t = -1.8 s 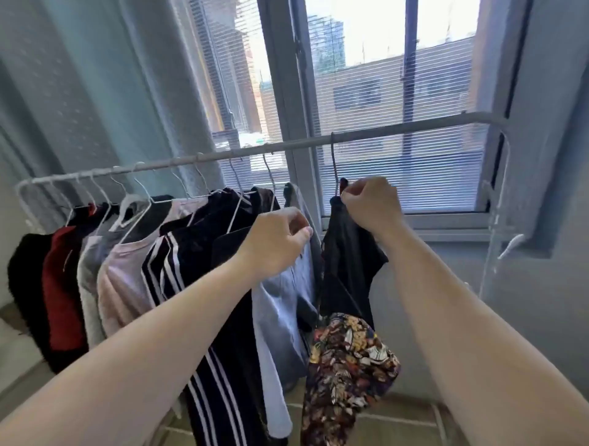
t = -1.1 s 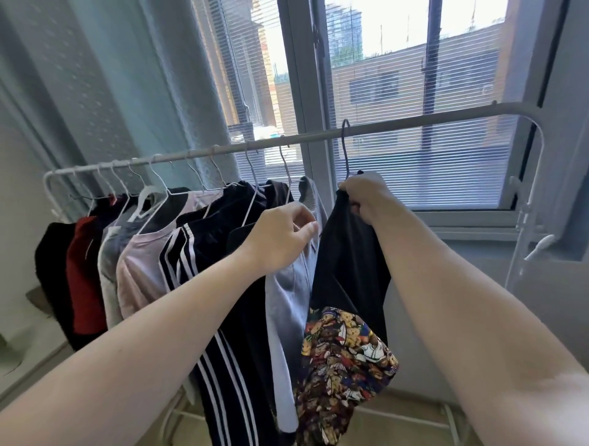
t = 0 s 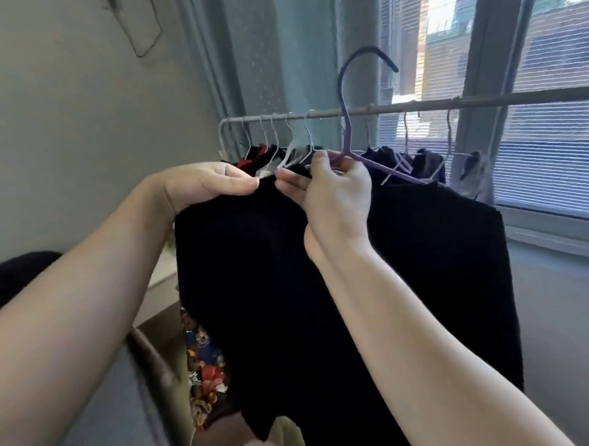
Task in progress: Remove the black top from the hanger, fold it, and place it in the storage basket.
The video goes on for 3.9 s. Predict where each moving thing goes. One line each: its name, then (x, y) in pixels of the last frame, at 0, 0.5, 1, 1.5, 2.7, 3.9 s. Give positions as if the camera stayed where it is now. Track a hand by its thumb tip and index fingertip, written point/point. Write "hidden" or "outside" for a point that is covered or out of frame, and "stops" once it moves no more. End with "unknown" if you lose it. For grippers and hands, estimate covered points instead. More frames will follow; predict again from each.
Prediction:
black top with colorful bear print: (313, 313) (193, 374) (91, 444) outside outside outside
purple hanger: (350, 161) (206, 257) (158, 318) (112, 360) outside outside
left hand: (263, 190)/(256, 210) (141, 300)/(157, 305) (45, 403)/(63, 391) (8, 392)/(26, 385) outside outside
right hand: (321, 153)/(315, 155) (210, 248)/(198, 258) (161, 322)/(155, 318) (49, 387)/(49, 386) outside outside

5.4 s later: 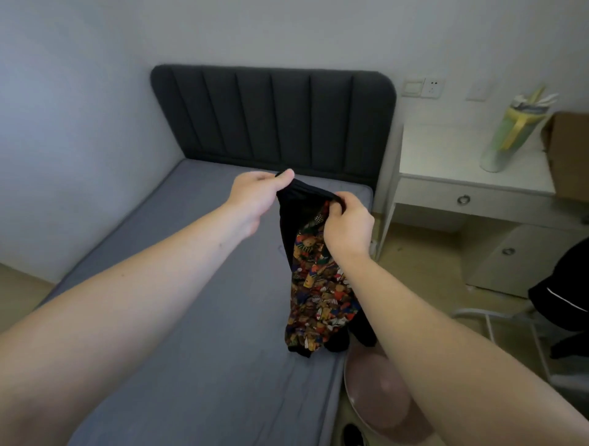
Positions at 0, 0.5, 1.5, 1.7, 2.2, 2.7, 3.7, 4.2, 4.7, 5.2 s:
black top with colorful bear print: (318, 267) (313, 275) (278, 258) (274, 282) (255, 372) (251, 377) (275, 377) (259, 389) (252, 395) (244, 392)
left hand: (292, 172)/(286, 186) (295, 142)/(288, 160) (228, 193)/(211, 188) (223, 259)/(224, 241) (164, 345)/(176, 345) (191, 268)/(190, 240) (274, 392)/(275, 379) (243, 407)/(244, 402) outside (249, 414)/(249, 426)
right hand: (343, 201)/(335, 193) (309, 178)/(310, 189) (352, 176)/(366, 182) (321, 238)/(339, 238) (329, 339)/(327, 331) (315, 268)/(317, 248) (313, 414)/(307, 404) (268, 433)/(273, 434) (244, 432)/(243, 417) (270, 372)/(256, 387)

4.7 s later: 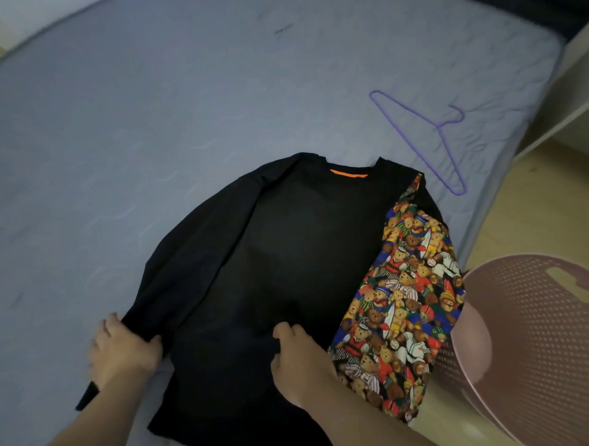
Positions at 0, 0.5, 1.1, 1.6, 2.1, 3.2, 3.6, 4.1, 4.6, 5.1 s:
black top with colorful bear print: (290, 294) (293, 289) (317, 289) (319, 281) (334, 262) (351, 232) (395, 155) (376, 208) (351, 245) (370, 232)
left hand: (157, 340)/(119, 327) (305, 338)/(298, 360) unknown
right hand: (273, 351)/(273, 325) (343, 270)/(301, 285) (263, 436)/(277, 412) (288, 363)/(303, 346) (385, 216)/(399, 208) (425, 187)/(424, 187) (497, 104)/(494, 102) (440, 193)/(445, 176) (432, 310)/(412, 286) (471, 219)/(482, 200)

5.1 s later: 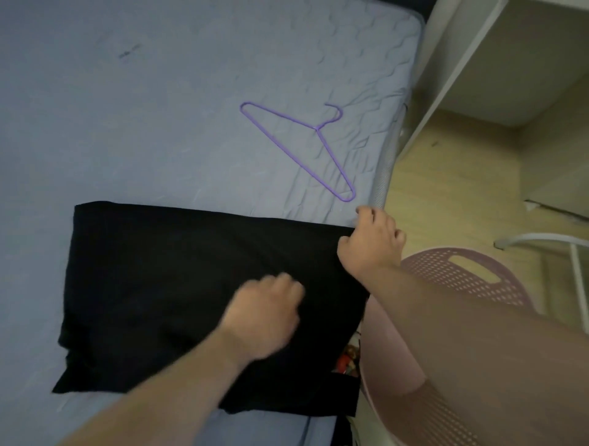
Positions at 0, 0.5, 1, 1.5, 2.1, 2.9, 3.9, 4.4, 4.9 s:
black top with colorful bear print: (210, 303) (215, 303) (216, 303) (312, 305) (265, 259) (254, 296) (491, 398) (427, 355) (405, 345)
left hand: (301, 308)/(297, 300) (359, 348)/(326, 311) (348, 335)/(336, 293) (433, 320)/(451, 281) (221, 299)/(229, 290) (222, 303)/(222, 307) (457, 375)/(442, 348) (391, 346)/(393, 327) (400, 346)/(366, 302)
right hand: (348, 237)/(357, 211) (347, 242)/(360, 236) (357, 249)/(360, 248) (460, 205)/(468, 210) (186, 213)/(221, 170) (300, 271)/(316, 279) (557, 400)/(566, 392) (458, 363)/(479, 352) (418, 359)/(444, 358)

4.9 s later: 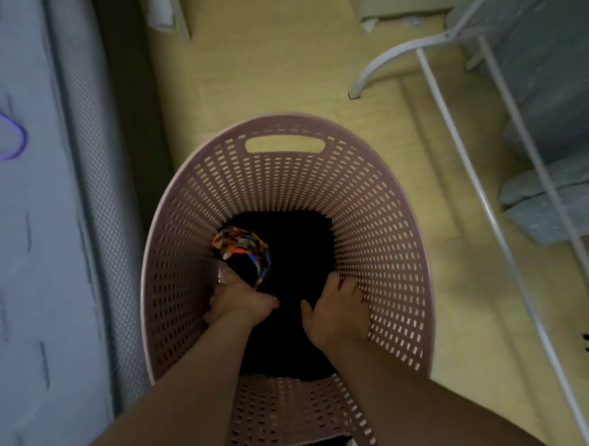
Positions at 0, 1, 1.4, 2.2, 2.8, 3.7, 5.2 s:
black top with colorful bear print: (283, 290) (288, 292) (283, 287) (278, 290) (278, 290) (275, 296) (277, 300)
left hand: (276, 298)/(217, 267) (271, 266)/(269, 232) (255, 296)/(259, 240) (253, 284)/(263, 246) (264, 312)/(233, 282) (260, 314)/(251, 312) (253, 335)/(262, 276)
right hand: (303, 297)/(332, 274) (313, 260)/(314, 245) (320, 267)/(317, 231) (303, 323)/(295, 256) (305, 302)/(300, 253) (297, 320)/(300, 266) (303, 336)/(296, 277)

